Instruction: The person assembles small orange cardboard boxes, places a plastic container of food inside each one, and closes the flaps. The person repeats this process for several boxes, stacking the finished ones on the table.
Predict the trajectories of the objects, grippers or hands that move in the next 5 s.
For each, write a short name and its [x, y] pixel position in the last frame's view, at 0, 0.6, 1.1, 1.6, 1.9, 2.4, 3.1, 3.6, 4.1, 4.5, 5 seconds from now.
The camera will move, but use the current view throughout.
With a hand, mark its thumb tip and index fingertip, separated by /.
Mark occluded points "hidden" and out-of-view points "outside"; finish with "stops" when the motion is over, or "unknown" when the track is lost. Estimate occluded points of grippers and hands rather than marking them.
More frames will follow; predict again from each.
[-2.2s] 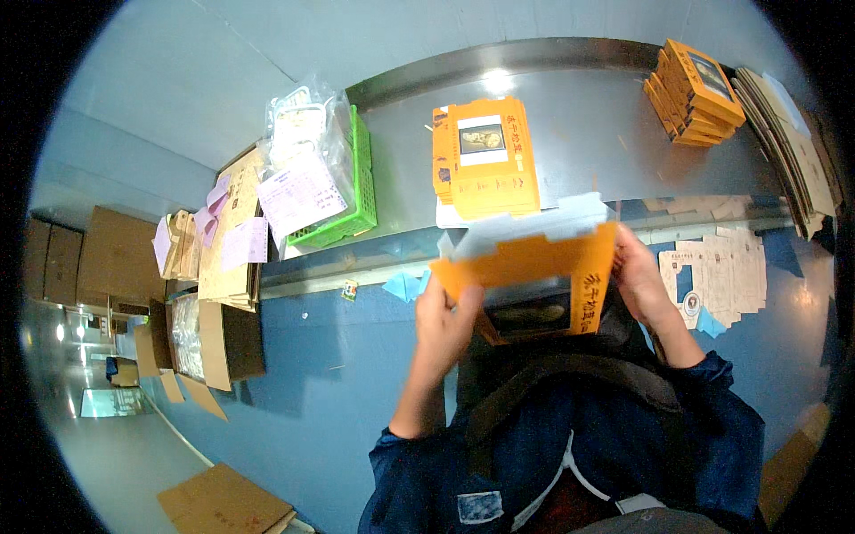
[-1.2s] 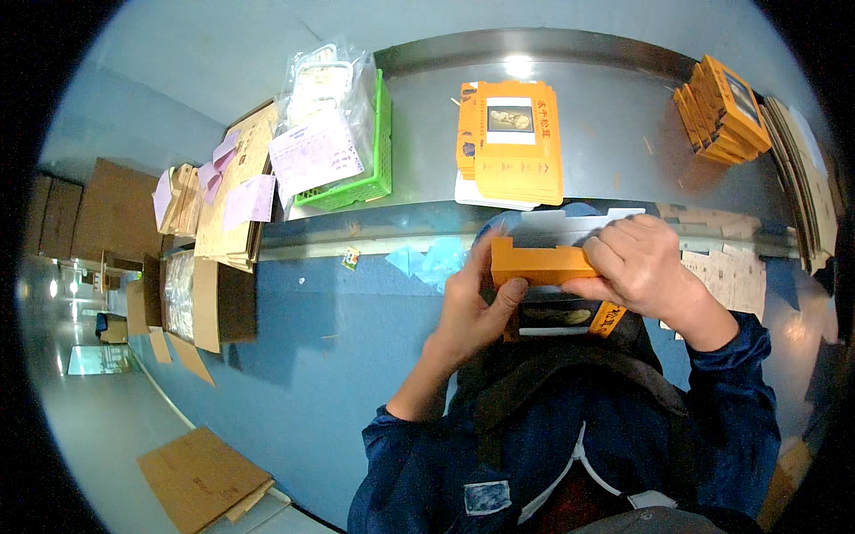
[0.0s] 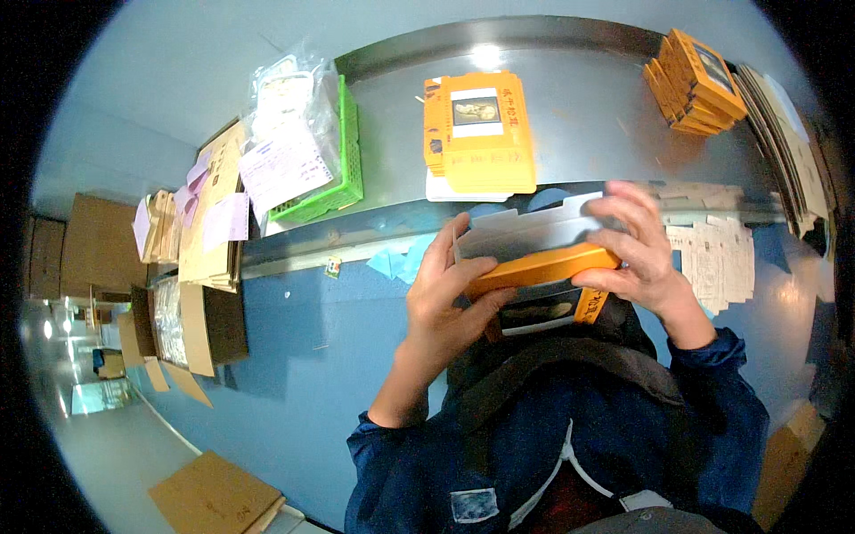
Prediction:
orange cardboard box with window: [537, 274] [543, 270] [550, 273] [548, 283] [550, 286] [551, 287] [536, 259] [329, 299] [346, 303] [330, 305] [341, 281]
pink paper slip: [285, 170] [285, 170] [285, 170] [285, 170] [285, 170] [285, 170] [285, 170] [285, 170] [286, 164] [482, 3] [605, 121]
left hand: [508, 293]/[493, 258] [511, 273]/[485, 235] [487, 262]/[484, 246] [501, 260]/[496, 246] [508, 270]/[505, 250] [524, 314]/[512, 286] [515, 285]/[458, 207] [325, 349]/[331, 340] [342, 351]/[349, 345] [319, 356]/[329, 341] [328, 341]/[338, 324]
right hand: [578, 279]/[595, 242] [612, 243]/[607, 228] [615, 238]/[609, 228] [601, 246]/[596, 231] [592, 255]/[581, 245] [581, 277]/[578, 255] [561, 238]/[566, 192] [314, 159]/[316, 143] [295, 139]/[291, 120] outside [558, 45]/[563, 35]

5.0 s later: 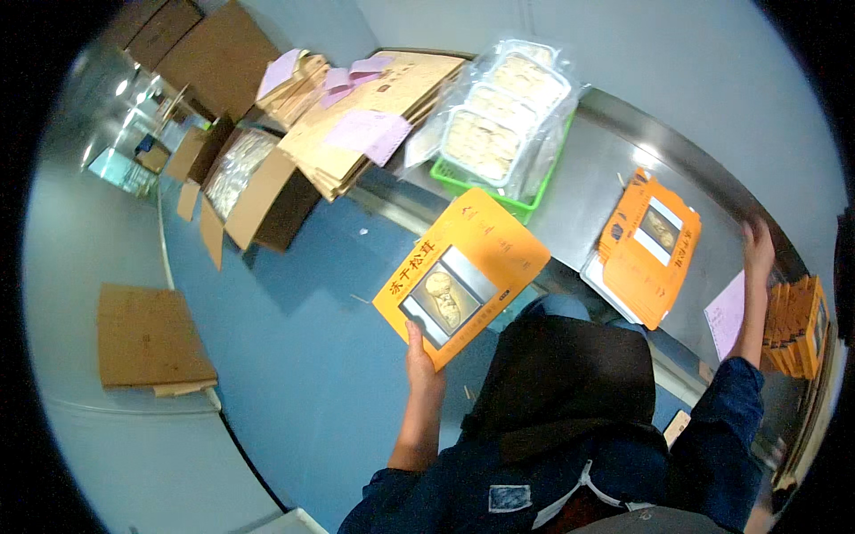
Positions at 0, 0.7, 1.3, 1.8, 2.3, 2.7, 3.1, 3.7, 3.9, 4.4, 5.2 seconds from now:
orange cardboard box with window: [457, 280] [428, 296] [506, 282] [543, 272] [584, 264] [636, 326] [653, 382] [658, 393] [652, 392] [632, 387] [642, 402]
white food tray in clear plastic bag: [482, 144] [509, 135] [624, 232] [688, 292] [665, 219] [623, 343] [635, 384] hidden hidden hidden hidden
left hand: [407, 325]/[422, 313] [389, 343]/[401, 332] [483, 306]/[525, 305] [520, 295]/[560, 305] [532, 287]/[566, 283] [581, 359]/[588, 341] [551, 328]/[550, 312] [625, 349]/[623, 344] [628, 325]/[640, 320] [580, 335]/[598, 326] [614, 390]/[623, 380]
right hand: [748, 225]/[755, 218] [489, 80]/[510, 87] [752, 267]/[735, 268] [791, 297]/[775, 300] [707, 287]/[694, 289] [697, 350]/[694, 335] [697, 400]/[693, 392] [699, 371]/[689, 367] [689, 359]/[684, 369] [692, 388]/[686, 371] [688, 376]/[684, 381]

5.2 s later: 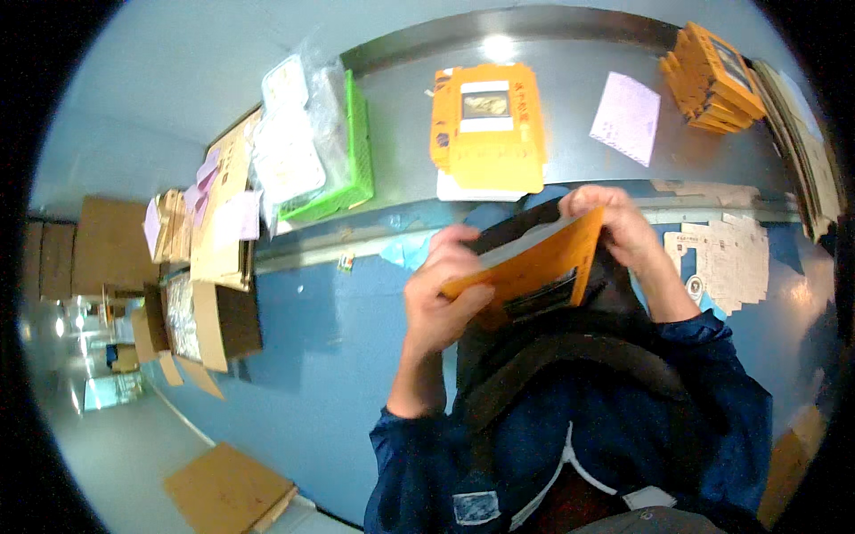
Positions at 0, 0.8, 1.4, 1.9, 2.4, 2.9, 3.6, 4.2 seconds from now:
orange cardboard box with window: [532, 272] [535, 246] [507, 281] [527, 273] [527, 281] [542, 271] stops
left hand: [483, 283]/[481, 270] [443, 246]/[450, 252] [445, 269]/[458, 270] [476, 267]/[472, 275] [453, 278]/[463, 268] [488, 283]/[474, 257] [495, 281]/[493, 281] [479, 259]/[478, 248]
right hand: [574, 212]/[576, 220] [561, 219]/[554, 217] [536, 260]/[558, 244] [579, 212]/[565, 224] [595, 222]/[573, 221] [585, 253]/[588, 209] [609, 236]/[588, 243] [597, 225]/[573, 225]

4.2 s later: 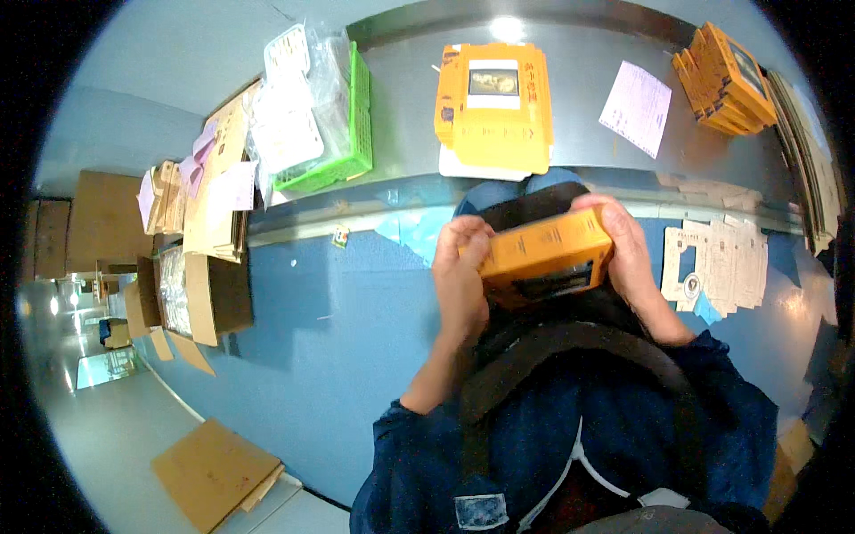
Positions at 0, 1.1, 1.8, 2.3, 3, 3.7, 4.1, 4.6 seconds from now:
orange cardboard box with window: [545, 259] [749, 66] stops
pink paper slip: [636, 108] [636, 108] [604, 133] [651, 137] [649, 117] [630, 89] [626, 86] [616, 82]
left hand: [480, 240]/[480, 228] [487, 185]/[479, 181] [603, 174]/[615, 187] [629, 156]/[632, 165] [597, 99]/[602, 94] [575, 88]/[564, 74] [567, 86]/[559, 78] [447, 200]/[457, 223]
right hand: [605, 213]/[580, 212] [750, 85]/[746, 108] [614, 173]/[619, 172] [681, 148]/[677, 147] [682, 155]/[677, 147] [692, 119]/[684, 123] [677, 104]/[674, 112] [683, 100]/[676, 100]

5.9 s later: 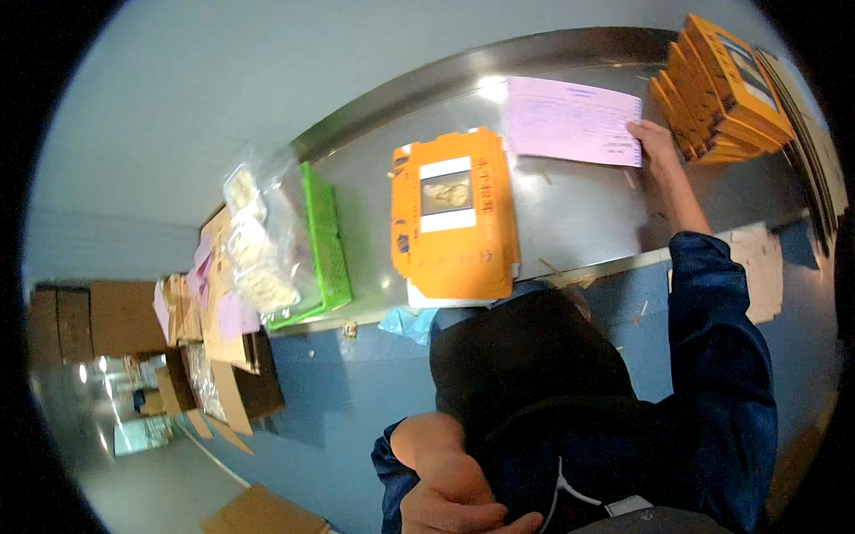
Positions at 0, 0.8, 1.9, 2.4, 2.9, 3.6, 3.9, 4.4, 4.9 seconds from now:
pink paper slip: [573, 121] [577, 174] stops
orange cardboard box with window: [452, 214] [455, 222] [514, 334] [425, 278] [478, 298] [453, 359] [498, 354] [541, 368] [580, 367]
left hand: outside [390, 308]/[383, 298] [384, 334]/[419, 308] [405, 320]/[407, 292] [470, 320]/[446, 302] [478, 347]/[487, 345] [533, 347]/[520, 340] [589, 390]/[580, 374] [497, 348]/[517, 309]
right hand: [631, 126]/[629, 128] [456, 270]/[464, 234] [542, 258]/[541, 252] [538, 305]/[547, 285] [541, 336]/[535, 318] [505, 374]/[506, 355] [537, 336]/[526, 334] [533, 318]/[509, 310] [524, 279]/[496, 271]

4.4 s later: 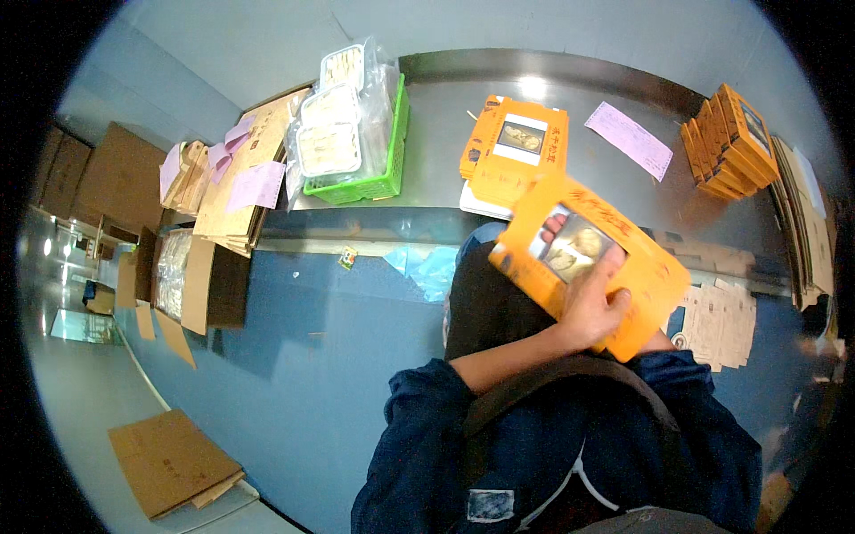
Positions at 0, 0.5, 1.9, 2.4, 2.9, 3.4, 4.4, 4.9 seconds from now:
orange cardboard box with window: [588, 262] [622, 264] [539, 251] [557, 285] [549, 275] [562, 270] stops
left hand: [624, 293]/[616, 279] [566, 220]/[575, 212] [514, 280]/[504, 268] [517, 326]/[510, 295] [525, 315]/[518, 291] [539, 272]/[496, 197] [548, 289]/[535, 260] [524, 257]/[522, 234]
right hand: [588, 219]/[567, 212] [593, 179]/[572, 171] [594, 286]/[592, 247] [654, 253]/[614, 244] [579, 284]/[583, 231] [635, 264]/[663, 205] [627, 283]/[632, 232] [614, 268]/[617, 250]

